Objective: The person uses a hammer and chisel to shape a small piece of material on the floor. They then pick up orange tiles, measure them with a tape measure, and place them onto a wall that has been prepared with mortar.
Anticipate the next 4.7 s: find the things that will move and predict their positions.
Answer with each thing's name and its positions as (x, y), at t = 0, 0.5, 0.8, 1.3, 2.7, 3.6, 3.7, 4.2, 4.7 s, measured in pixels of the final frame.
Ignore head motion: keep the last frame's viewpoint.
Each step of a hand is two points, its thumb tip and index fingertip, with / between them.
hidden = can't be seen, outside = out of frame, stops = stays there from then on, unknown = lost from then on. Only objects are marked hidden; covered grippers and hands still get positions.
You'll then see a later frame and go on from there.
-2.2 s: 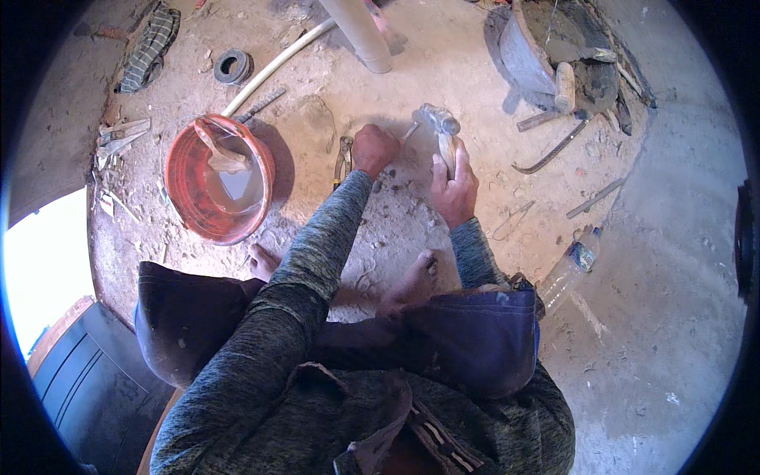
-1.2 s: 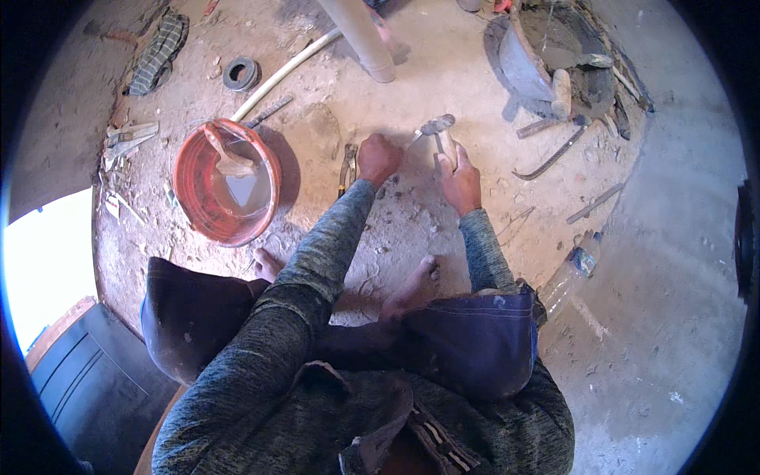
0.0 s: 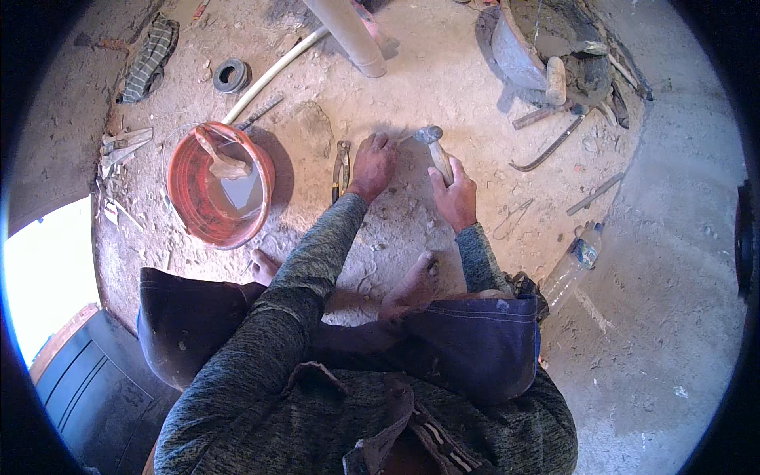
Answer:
hammer with wooden handle: (437, 153) (437, 151) (425, 159) (428, 155) (464, 159) (449, 157) (450, 157) (444, 157) (425, 151)
left hand: (393, 157)/(395, 146) (393, 152)/(390, 146) (383, 144)/(378, 143) (395, 145)/(386, 139) (408, 146)/(402, 141) (410, 138)/(407, 144) (410, 137)/(407, 143) (395, 134)/(389, 134) (391, 138)/(376, 140)
right hand: (433, 170)/(449, 157) (435, 170)/(450, 155) (425, 175)/(440, 158) (430, 171)/(445, 156) (458, 171)/(468, 163) (444, 171)/(447, 167) (444, 172)/(447, 168) (436, 172)/(444, 167) (422, 166)/(437, 155)

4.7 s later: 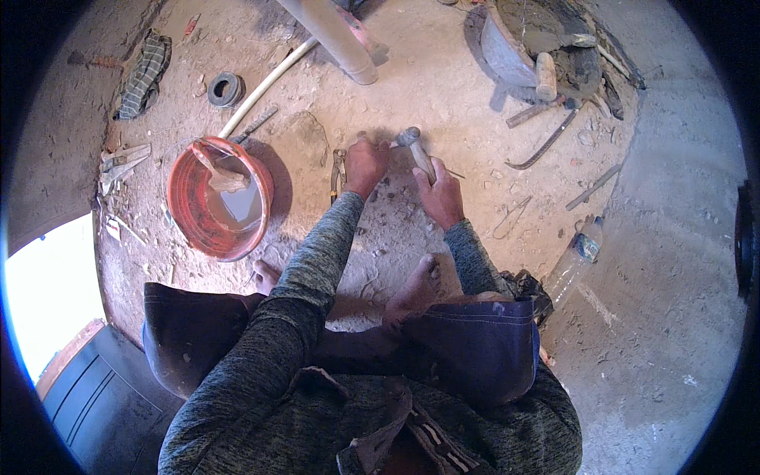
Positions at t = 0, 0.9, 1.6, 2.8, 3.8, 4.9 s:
small white piece of material: (393, 144) (392, 145) (398, 144) (397, 147) (396, 146) (450, 141)
left hand: (386, 143)/(371, 147) (384, 147)/(373, 149) (392, 159)/(388, 152) (387, 151)/(383, 146) (389, 151)/(383, 149) (440, 156)/(438, 154)
right hand: (417, 170)/(431, 158) (419, 172)/(432, 156) (425, 167)/(440, 155) (417, 172)/(431, 154) (427, 168)/(443, 156) (442, 145)/(438, 144)

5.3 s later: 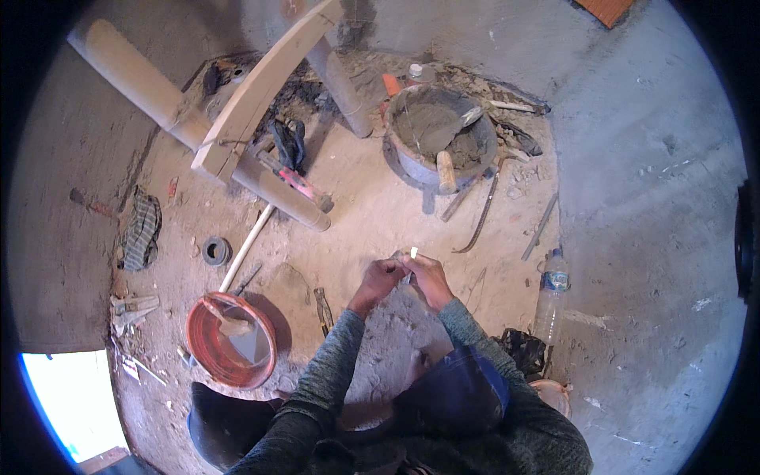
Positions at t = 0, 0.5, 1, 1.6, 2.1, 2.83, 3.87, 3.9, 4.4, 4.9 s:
small white piece of material: (413, 254) (467, 244) hidden hidden hidden hidden hidden hidden hidden hidden
grey mortar bucket with trowel: (439, 137) (439, 137) (439, 137) (439, 137) (439, 137) (439, 137) (439, 137) (439, 137) (437, 120) (429, 148)
left hand: (403, 269)/(402, 275) (442, 273)/(439, 275) (313, 473)/(283, 448) outside/(351, 460) (284, 392)/(264, 360) outside (477, 460)/(371, 463) (485, 461)/(379, 468) (514, 474)/outside outside
right hand: (405, 257)/(399, 262) (455, 249)/(455, 265) (571, 391)/(568, 385) (578, 421)/(573, 419) (574, 402)/(576, 384) (616, 406)/(615, 394) (478, 137)/(481, 147) (465, 134)/(468, 144) (427, 104)/(418, 109) (475, 143)/(476, 144)

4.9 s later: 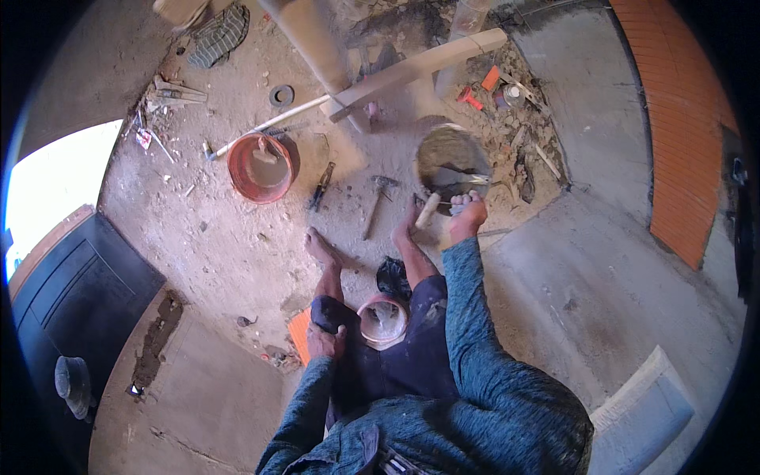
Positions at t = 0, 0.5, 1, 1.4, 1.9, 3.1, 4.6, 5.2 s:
grey mortar bucket with trowel: (452, 166) (308, 240) (242, 241) (226, 233) (233, 232) stops
left hand: (343, 329)/(316, 326) (334, 329)/(306, 325) (328, 330)/(304, 328) (320, 326)/(298, 324) (315, 312)/(309, 299) (413, 73)/(413, 48) (505, 264)/(505, 250) (361, 360)/(384, 336)
right hand: (472, 191)/(472, 192) (321, 263)/(319, 270) (233, 268)/(237, 271) (217, 251)/(221, 245) (407, 231)/(413, 227) (427, 304)/(419, 303) (329, 290)/(315, 277) (256, 317)/(251, 302)

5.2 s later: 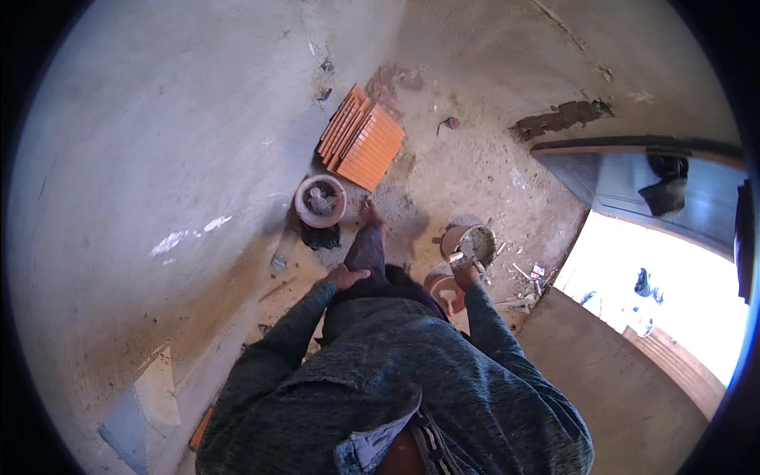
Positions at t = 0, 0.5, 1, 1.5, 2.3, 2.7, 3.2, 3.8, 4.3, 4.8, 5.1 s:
orange grooved tile: (372, 148) (372, 148) (372, 148) (370, 154) (384, 180) (384, 207) (340, 352) (309, 446) (358, 466) (338, 469) outside
tape measure with strap: (451, 122) (451, 122) (445, 127) (450, 136) (475, 147) (471, 128) (364, 240) (267, 433) outside outside outside
left hand: (365, 276)/(343, 270) (366, 196)/(347, 186) (363, 157)/(346, 145) (366, 157)/(349, 148) (386, 185)/(383, 180) (388, 216)/(381, 220) (354, 397)/(353, 392) outside outside outside outside
right hand: (449, 267)/(452, 267) (459, 198)/(461, 193) (443, 130)/(457, 129) (447, 142)/(458, 139) (476, 152)/(475, 153) (460, 122)/(459, 129) (344, 231)/(348, 238) (260, 425)/(267, 421) (287, 467)/outside (299, 462)/outside (296, 467)/outside

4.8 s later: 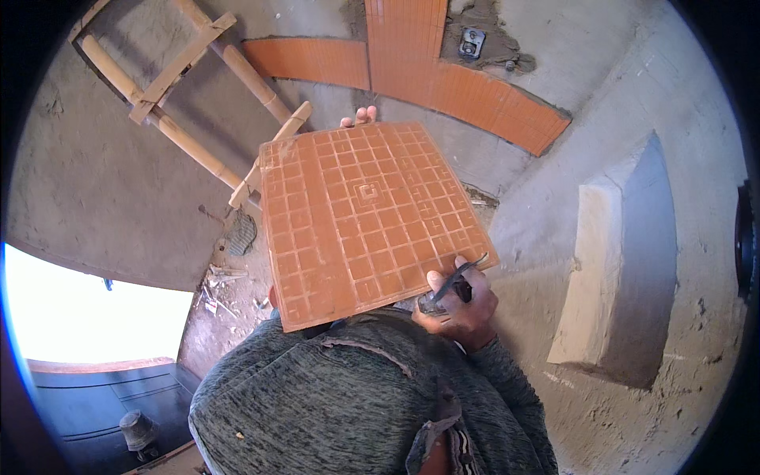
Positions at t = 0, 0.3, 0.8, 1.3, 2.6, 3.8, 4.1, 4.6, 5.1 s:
orange grooved tile: (370, 216) (374, 188) (370, 142) (357, 109) (409, 111) (445, 204) (442, 218) stops
tape measure with strap: (437, 299) (444, 264) (441, 205) (437, 170) (437, 160) (460, 228) (458, 238) (455, 227) (463, 231)
left hand: (319, 129)/(336, 119) (318, 113)/(334, 102) (315, 87)/(329, 78) (315, 43)/(329, 36) (416, 61)/(406, 70) (460, 178)/(452, 181) (459, 194)/(451, 195) (454, 189)/(447, 188) (455, 195)/(454, 195)
right hand: (416, 306)/(429, 278) (424, 271)/(435, 240) (422, 213)/(433, 182) (417, 169)/(433, 154) (437, 147)/(437, 155) (463, 219)/(462, 222) (461, 230)/(458, 234) (456, 219)/(454, 222) (466, 222)/(465, 226)

